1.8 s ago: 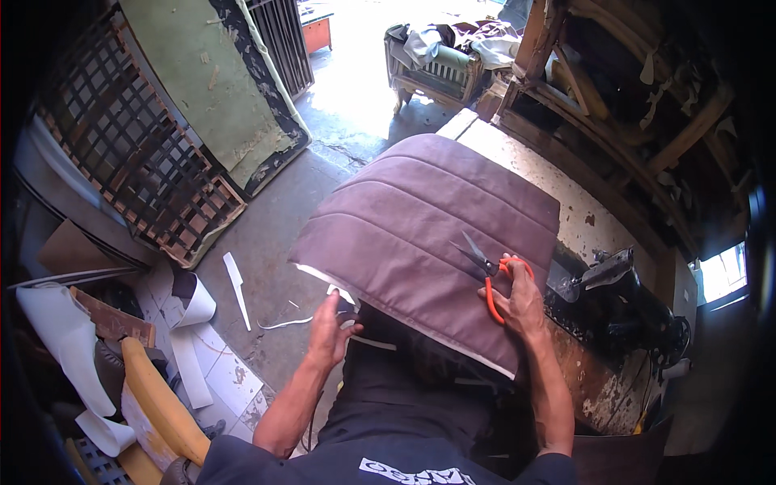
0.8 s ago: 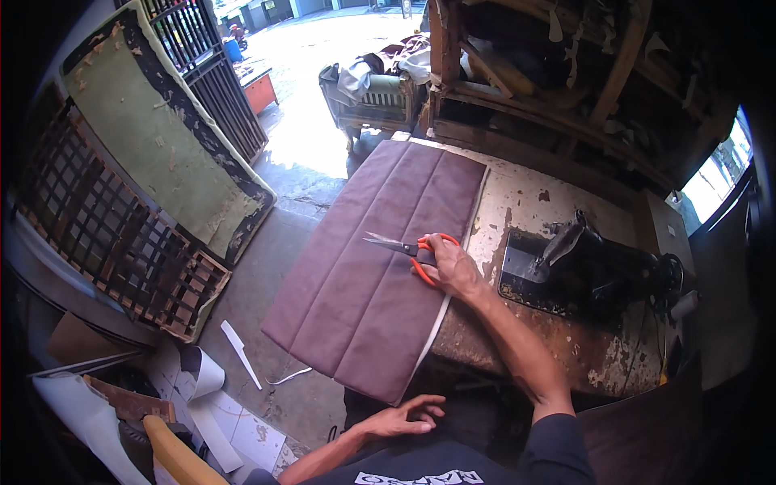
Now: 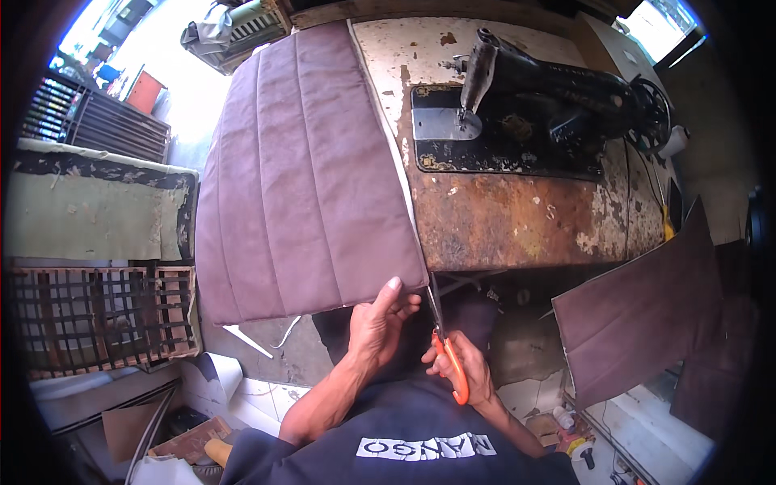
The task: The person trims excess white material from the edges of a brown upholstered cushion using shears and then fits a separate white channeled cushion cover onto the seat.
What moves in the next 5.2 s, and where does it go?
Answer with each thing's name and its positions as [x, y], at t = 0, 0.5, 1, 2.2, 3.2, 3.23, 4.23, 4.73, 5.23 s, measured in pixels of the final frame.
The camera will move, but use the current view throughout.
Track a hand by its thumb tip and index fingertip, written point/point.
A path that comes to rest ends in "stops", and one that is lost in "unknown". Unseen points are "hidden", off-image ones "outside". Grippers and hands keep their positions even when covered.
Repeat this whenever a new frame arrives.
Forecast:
brown quilted upholstery panel: [309, 182] [310, 182] [312, 182] [310, 187] [307, 204] [306, 205] [307, 227] [310, 234] [315, 237]
orange-handled shears: [444, 342] [436, 333] [432, 327] [427, 325] [424, 324] [424, 324] [415, 319] [413, 313] [415, 305]
left hand: [393, 282]/[402, 285] [395, 283]/[403, 287] [396, 294]/[403, 296] [396, 303]/[402, 307] [397, 352]/[397, 357] [396, 354]/[396, 358] [382, 383]/[379, 389] [375, 391]/[372, 401] [363, 402]/[357, 414]
right hand: [436, 356]/[436, 342] [423, 343]/[427, 335] [416, 339]/[424, 332] [411, 340]/[419, 328] [406, 332]/[417, 331] [405, 331]/[417, 331] [399, 318]/[406, 326] [403, 311]/[404, 334] [403, 303]/[403, 322]

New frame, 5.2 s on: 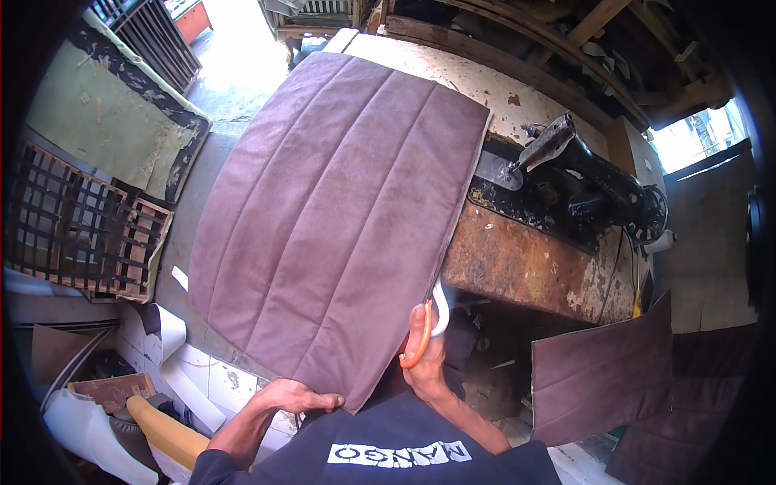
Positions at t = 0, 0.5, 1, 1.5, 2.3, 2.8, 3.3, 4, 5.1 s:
brown quilted upholstery panel: [337, 224] [335, 230] [334, 234] [331, 239] [333, 244] [325, 252] [321, 253] [346, 245] [355, 255]
orange-handled shears: [427, 313] [426, 308] [426, 309] [426, 307] [432, 295] [433, 295] [433, 291] [406, 292] [425, 262]
left hand: [341, 398]/[325, 411] [312, 412]/[313, 413] [303, 417]/[301, 417] [290, 419]/[288, 418] [277, 420]/[274, 417] [242, 423]/[253, 429] [263, 423]/[251, 424] [455, 167]/[435, 138] [444, 182]/[438, 163]
right hand: [418, 308]/[409, 327] [420, 302]/[409, 317] [419, 302]/[408, 319] [419, 299]/[408, 318] [428, 292]/[407, 301] [428, 290]/[407, 307] [423, 291]/[414, 301] [385, 299]/[405, 288] [402, 270]/[425, 260]

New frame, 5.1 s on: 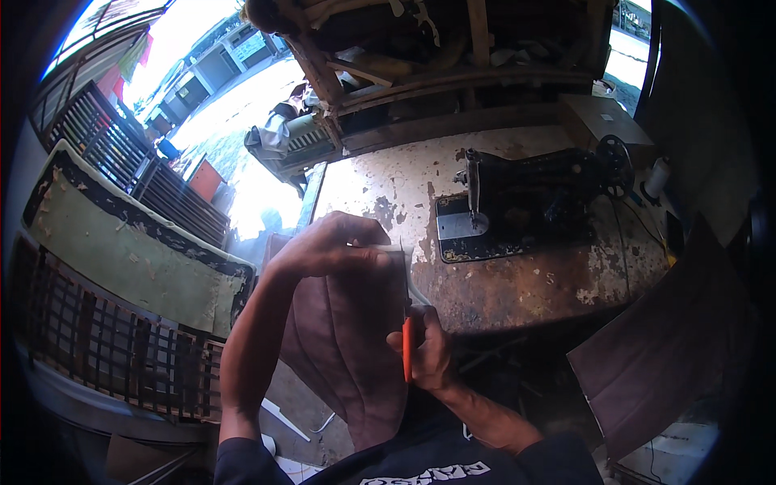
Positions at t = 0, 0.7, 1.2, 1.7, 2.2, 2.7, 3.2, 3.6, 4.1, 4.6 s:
brown quilted upholstery panel: [343, 333] [360, 337] [367, 343] [368, 334] [365, 338] [370, 334] stops
orange-handled shears: [407, 325] [473, 346] [530, 352] [541, 364] [532, 369] [517, 360] [515, 362] [513, 362] [514, 362] [520, 368]
left hand: [383, 264]/[383, 252] [420, 305]/[422, 291] [456, 362]/[461, 352] [473, 335]/[481, 318] [457, 373]/[470, 336] [459, 369]/[468, 335] unknown
right hand: [388, 336]/[411, 324] [450, 359]/[464, 345] [507, 365]/[521, 351] [526, 376]/[539, 363] [524, 389]/[535, 369] [508, 377]/[520, 366] [506, 380]/[520, 366] [503, 379]/[516, 367] [505, 378]/[516, 370] [514, 380]/[518, 377]

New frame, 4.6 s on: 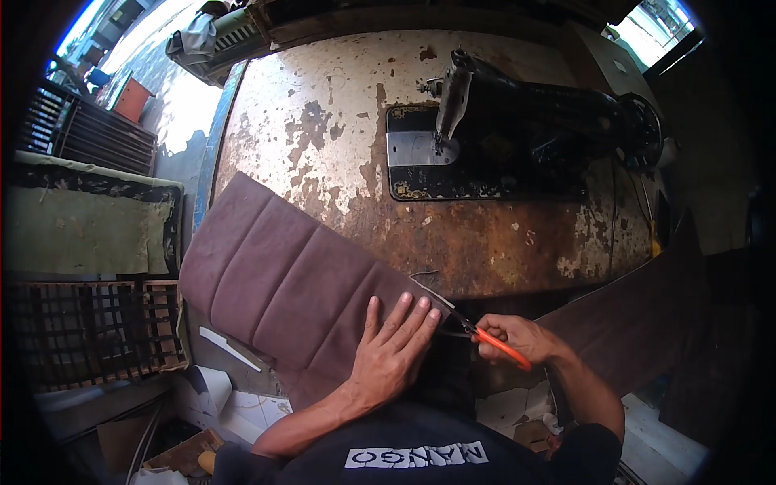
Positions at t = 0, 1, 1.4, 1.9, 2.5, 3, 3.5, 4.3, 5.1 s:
brown quilted upholstery panel: [303, 293] [300, 299] [297, 300] [297, 299] [297, 300] [236, 295] [212, 190] [279, 203] [272, 210]
orange-handled shears: [480, 335] [462, 333] [458, 332] [453, 331] [474, 322] [492, 329] [524, 254] [561, 209] [561, 209]
left hand: [422, 345]/[435, 313] [407, 354]/[426, 319] [404, 358]/[427, 321] [403, 361]/[426, 324] [405, 356]/[423, 327] [288, 361]/[277, 314] unknown
right hand: [473, 352]/[476, 342] [454, 347]/[456, 341] [450, 357]/[457, 335] [441, 355]/[455, 332] [461, 344]/[468, 326] [480, 349]/[498, 330] [524, 279]/[538, 255] [606, 302]/[623, 293] [684, 361]/[686, 360]

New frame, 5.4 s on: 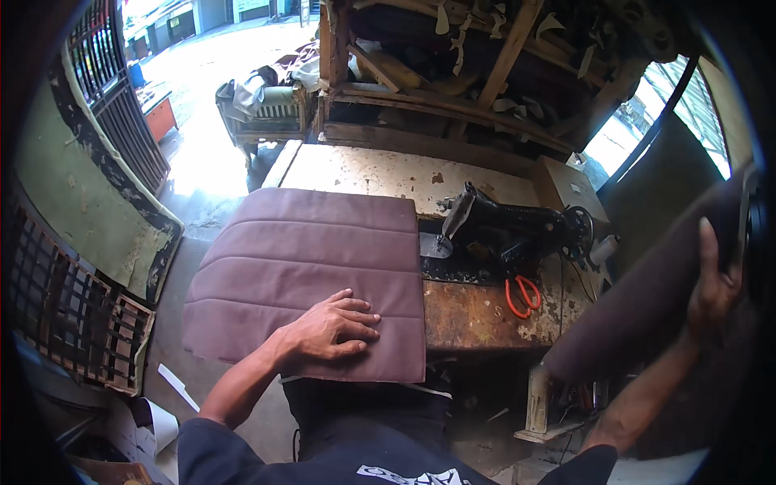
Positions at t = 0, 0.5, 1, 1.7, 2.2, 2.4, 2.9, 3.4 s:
brown quilted upholstery panel: [315, 279] [400, 241] stops
white channeled cover with brown reverse: [655, 291] [247, 281] [255, 273] [280, 288] [269, 290] [325, 277] [320, 281] [330, 268]
left hand: [360, 348]/[375, 335] [210, 331]/[216, 321] [235, 266]/[240, 262] [155, 346]/[157, 342] [82, 304]/[86, 301] [95, 199]/[98, 199] [384, 208]/[380, 207] [392, 207]/[392, 205]
right hand: [697, 236]/[715, 198] [288, 384]/[269, 373] [366, 330]/[394, 294] [393, 340]/[402, 346] [390, 350]/[399, 353] [389, 350]/[400, 339] [382, 299]/[391, 286] [383, 292]/[398, 267]

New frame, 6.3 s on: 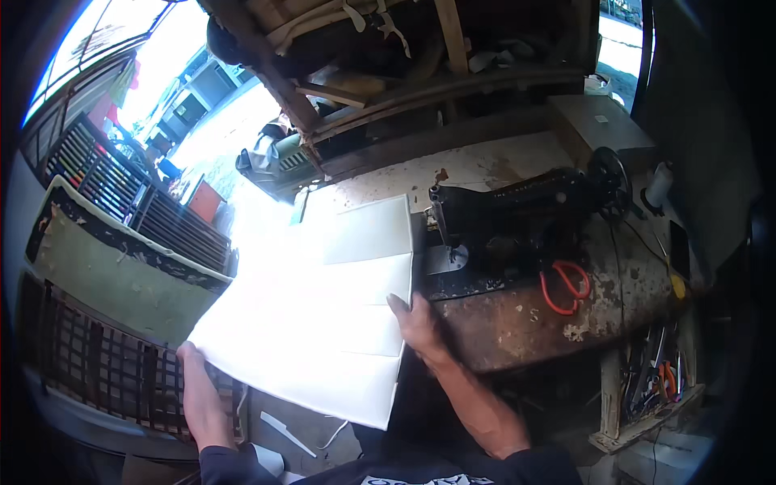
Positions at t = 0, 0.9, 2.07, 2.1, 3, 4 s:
white channeled cover with brown reverse: [318, 309] [347, 306] stops
left hand: [205, 351]/[201, 351] [399, 220]/[401, 216] [407, 218]/[407, 214] [408, 218]/[408, 215] [420, 217]/[416, 210] [420, 235]/[422, 217]
right hand: [384, 298]/[400, 310] [413, 304]/[415, 303] [416, 304]/[417, 302] [417, 305]/[418, 302] [415, 328]/[428, 314] [418, 328]/[430, 320]

